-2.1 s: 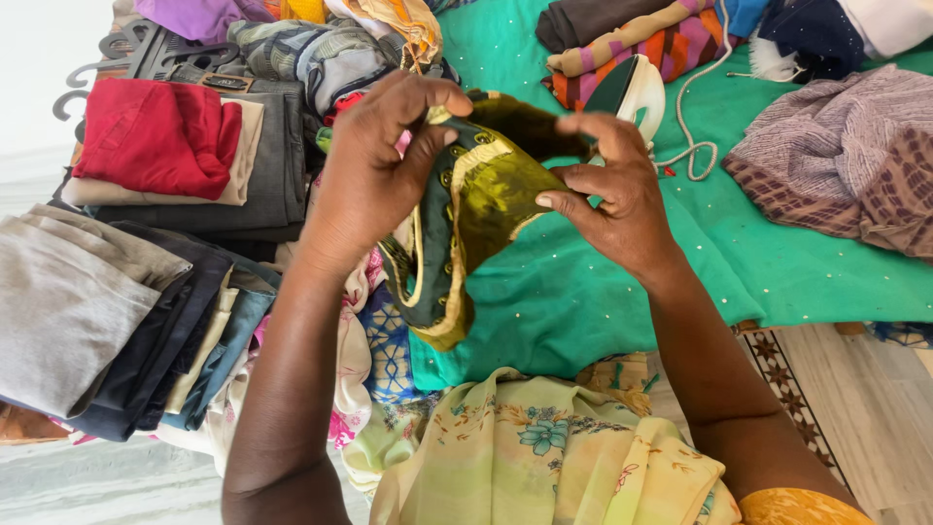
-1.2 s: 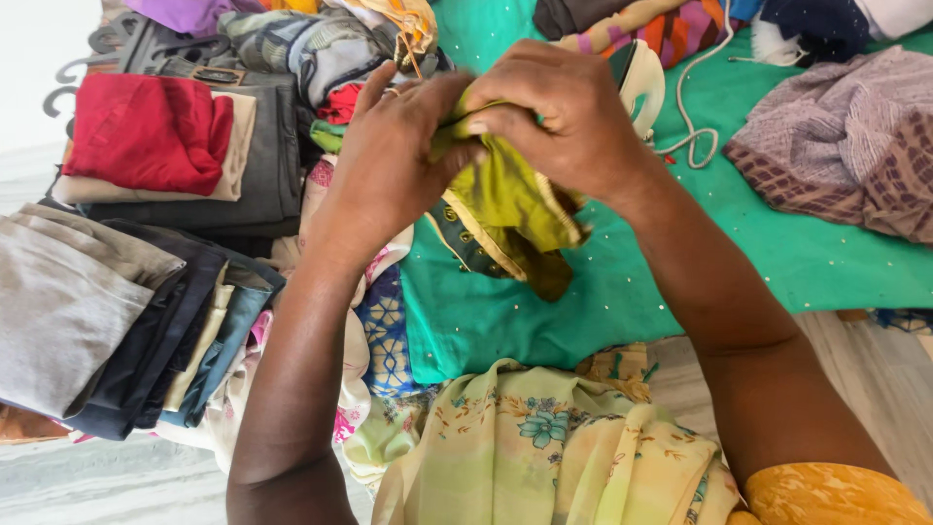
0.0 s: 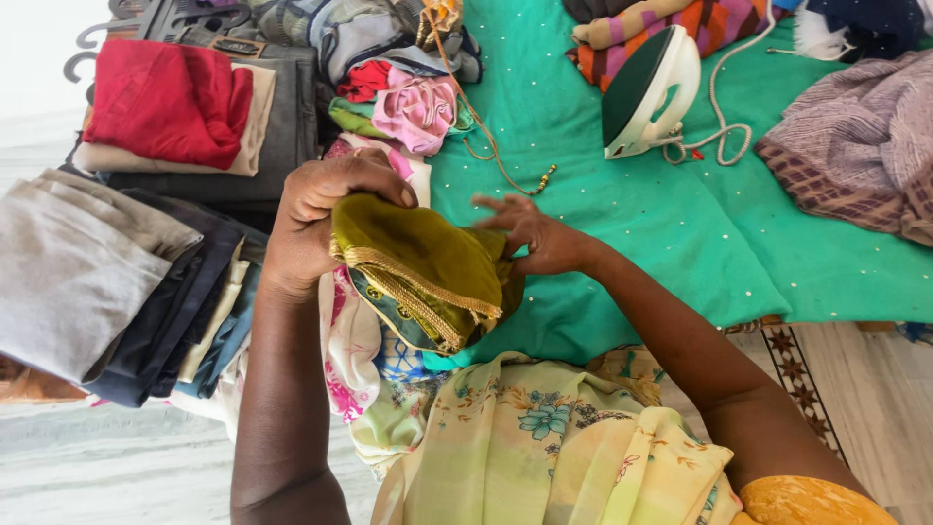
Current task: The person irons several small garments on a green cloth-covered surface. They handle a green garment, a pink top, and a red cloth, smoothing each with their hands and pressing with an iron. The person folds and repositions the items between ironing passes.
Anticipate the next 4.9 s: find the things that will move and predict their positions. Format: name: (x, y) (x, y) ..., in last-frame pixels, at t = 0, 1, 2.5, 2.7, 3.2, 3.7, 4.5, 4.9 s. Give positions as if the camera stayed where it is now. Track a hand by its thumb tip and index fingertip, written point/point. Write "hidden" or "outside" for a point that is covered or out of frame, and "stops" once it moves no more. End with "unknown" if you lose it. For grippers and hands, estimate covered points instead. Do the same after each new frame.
olive green blouse with gold trim: (423, 270) (510, 263) (453, 285) (463, 286) (448, 279) (463, 285) (458, 284) (464, 256)
left hand: (391, 222)/(399, 208) (508, 263)/(501, 233) (420, 317)/(415, 303) (486, 303)/(467, 250) (515, 319)/(493, 274) (474, 248)/(463, 244) (488, 204)/(489, 199) (478, 153)/(465, 125)
right hand: (513, 281)/(506, 275) (542, 245)/(543, 228) (527, 200)/(542, 199) (519, 219)/(542, 224) (579, 177)/(578, 177) (561, 214)/(541, 193) (544, 233)/(543, 229) (541, 242)/(535, 229)

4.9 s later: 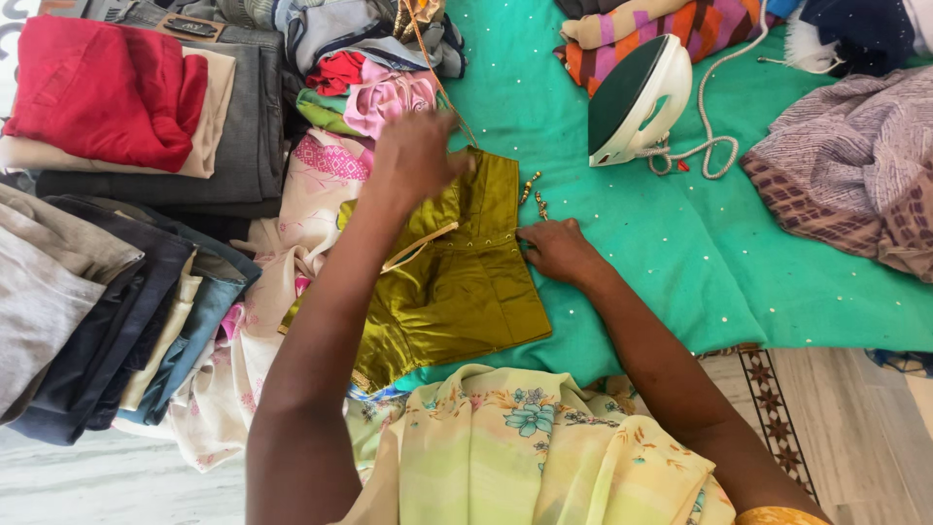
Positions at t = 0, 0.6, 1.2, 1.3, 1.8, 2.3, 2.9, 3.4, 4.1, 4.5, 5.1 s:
olive green blouse with gold trim: (445, 270) (434, 273) (437, 270) (434, 269) (437, 269) (430, 266) (419, 299) (400, 295) (407, 291) (416, 295) (458, 297)
left hand: (463, 163)/(449, 132) (469, 267)/(477, 253) (437, 280)/(451, 257) (407, 269)/(412, 240) (386, 228)/(358, 216) (336, 196)/(326, 176) (323, 367)/(309, 349) (287, 339)/(272, 324) (282, 305)/(281, 295) (300, 318)/(289, 298) (377, 327)/(379, 300)
right hand: (527, 254)/(522, 239) (544, 240)/(547, 232) (510, 221)/(511, 206) (519, 221)/(521, 200) (502, 185)/(509, 147) (506, 156)/(518, 145) (537, 288)/(531, 275) (492, 323)/(485, 302) (387, 365)/(388, 358) (381, 393)/(354, 375) (518, 319)/(513, 297)

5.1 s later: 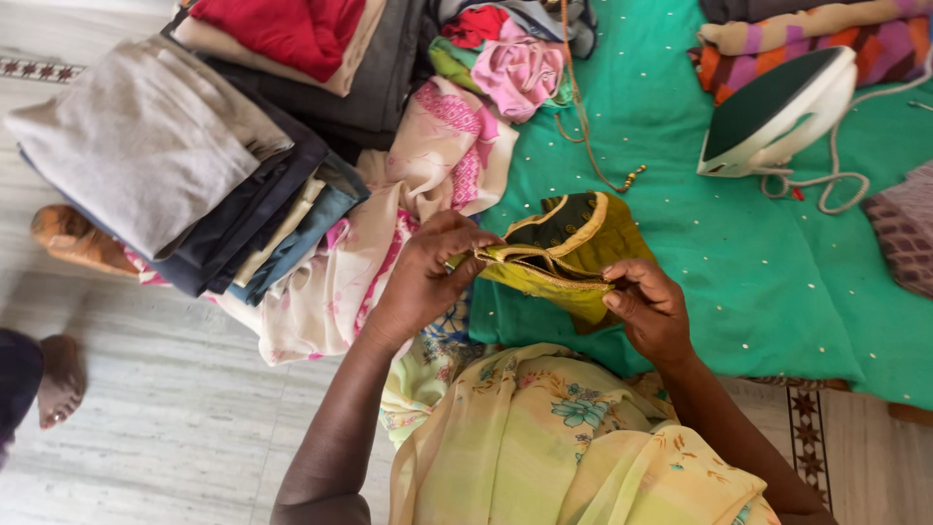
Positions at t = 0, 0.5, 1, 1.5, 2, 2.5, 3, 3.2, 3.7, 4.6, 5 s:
olive green blouse with gold trim: (566, 260) (607, 264) (609, 260) (670, 277) (661, 172) (581, 244) (578, 236) (564, 225) (557, 206) (563, 196) (551, 201)
left hand: (487, 265)/(499, 239) (590, 289)/(589, 267) (605, 304)/(594, 280) (583, 238)/(586, 203) (662, 48)/outside (536, 325)/(555, 311) (565, 286)/(561, 240) (536, 294)/(546, 259) (529, 260)/(516, 256) (522, 196)/(522, 185) (517, 191)/(513, 202)
right hand: (611, 299)/(612, 276) (622, 294)/(631, 262) (623, 308)/(623, 275) (790, 240)/(802, 220) outside/(900, 19) (660, 314)/(655, 301) (639, 279)/(638, 257) (613, 212)/(612, 185) (529, 191)/(528, 164) (563, 273)/(550, 232) (574, 219)/(566, 230)

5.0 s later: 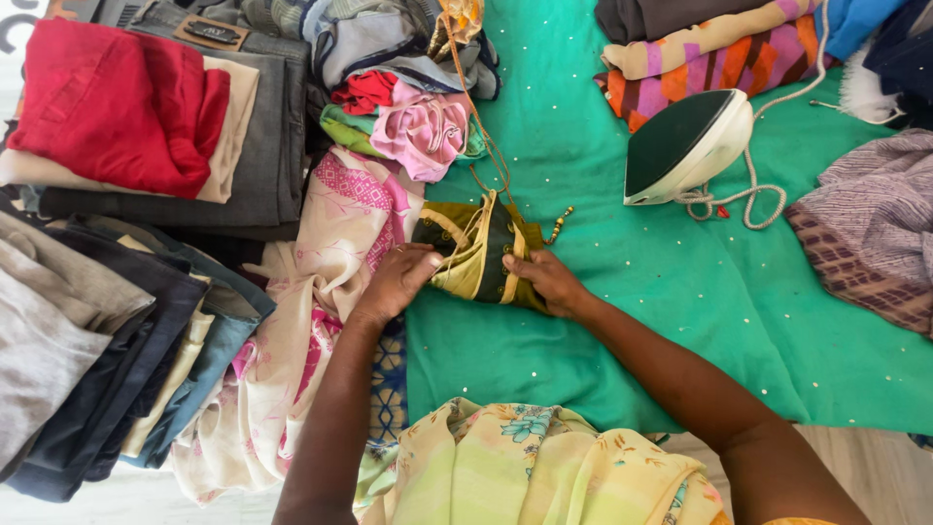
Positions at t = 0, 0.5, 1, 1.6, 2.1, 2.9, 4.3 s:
olive green blouse with gold trim: (481, 252) (467, 248) (475, 249) (491, 248) (480, 247) (458, 260) (473, 270)
white electric iron: (688, 147) (688, 147) (688, 147) (688, 147) (596, 156) (484, 235) (477, 239)
left hand: (440, 257)/(441, 262) (453, 277)/(443, 270) (448, 275)/(436, 273) (448, 263)/(429, 231) (434, 262)/(414, 234) (428, 260)/(410, 233) (436, 265)/(412, 247)
right hand: (509, 263)/(504, 273) (478, 275)/(503, 210) (459, 301)/(471, 237) (717, 163)/(773, 127) (612, 159)/(643, 147) (497, 215)/(508, 187) (491, 224)/(499, 191)

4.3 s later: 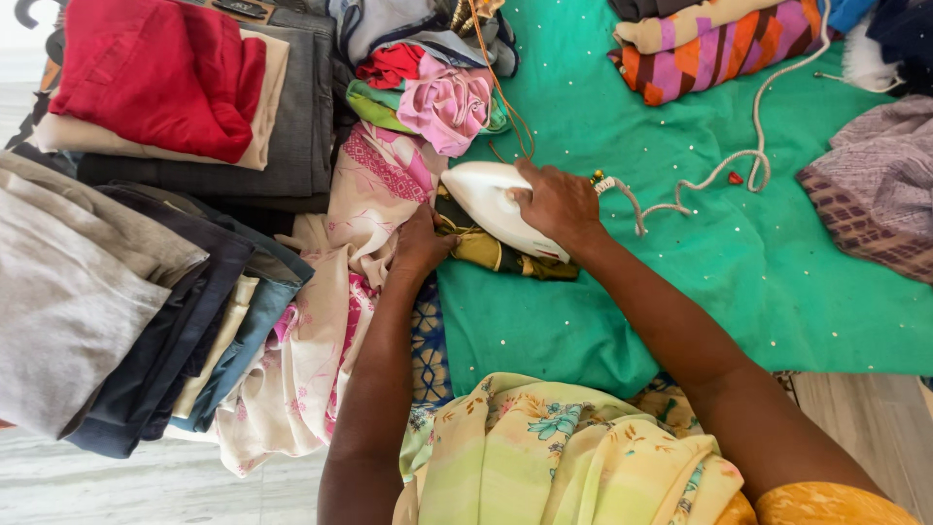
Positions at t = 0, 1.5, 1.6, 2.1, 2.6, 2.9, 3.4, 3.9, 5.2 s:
olive green blouse with gold trim: (493, 245) (501, 174) (493, 200) (497, 213) (486, 229) (498, 224) (508, 226) (502, 228) (495, 227)
white electric iron: (503, 207) (647, 153) (648, 153) (574, 164) (512, 205) (550, 182) (527, 183) (479, 179) (571, 199)
left hand: (456, 241)/(433, 224) (468, 174)/(471, 164) (473, 193)/(470, 188) (507, 246)/(457, 197) (514, 258)/(454, 199) (515, 260)/(454, 199) (540, 280)/(535, 240) (541, 283)/(532, 243) (465, 231)/(432, 203)
right hand: (514, 194)/(522, 163) (654, 141)/(681, 126) (653, 141)/(679, 125) (591, 158)/(605, 121) (522, 187)/(515, 155) (559, 160)/(557, 128) (539, 174)/(548, 143) (489, 172)/(490, 142) (582, 181)/(594, 138)

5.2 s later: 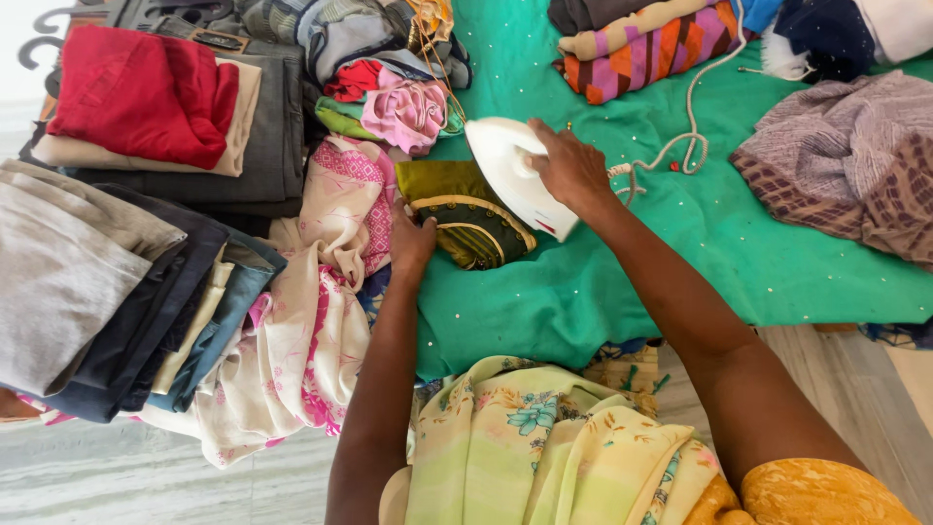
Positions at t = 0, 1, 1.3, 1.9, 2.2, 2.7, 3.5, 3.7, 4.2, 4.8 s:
olive green blouse with gold trim: (459, 214) (456, 236) (454, 235) (451, 209) stops
white electric iron: (519, 175) (434, 183) (433, 179) (502, 195) (525, 184) (626, 144) (638, 112) (643, 110) (637, 108) (636, 112)
right hand: (530, 161)/(538, 123) (457, 173)/(434, 141) (446, 163)/(430, 135) (523, 184)/(501, 153) (546, 177)/(525, 145) (645, 126)/(649, 96) (638, 144)/(650, 125) (644, 142)/(653, 130) (644, 124)/(655, 110) (638, 134)/(647, 118)

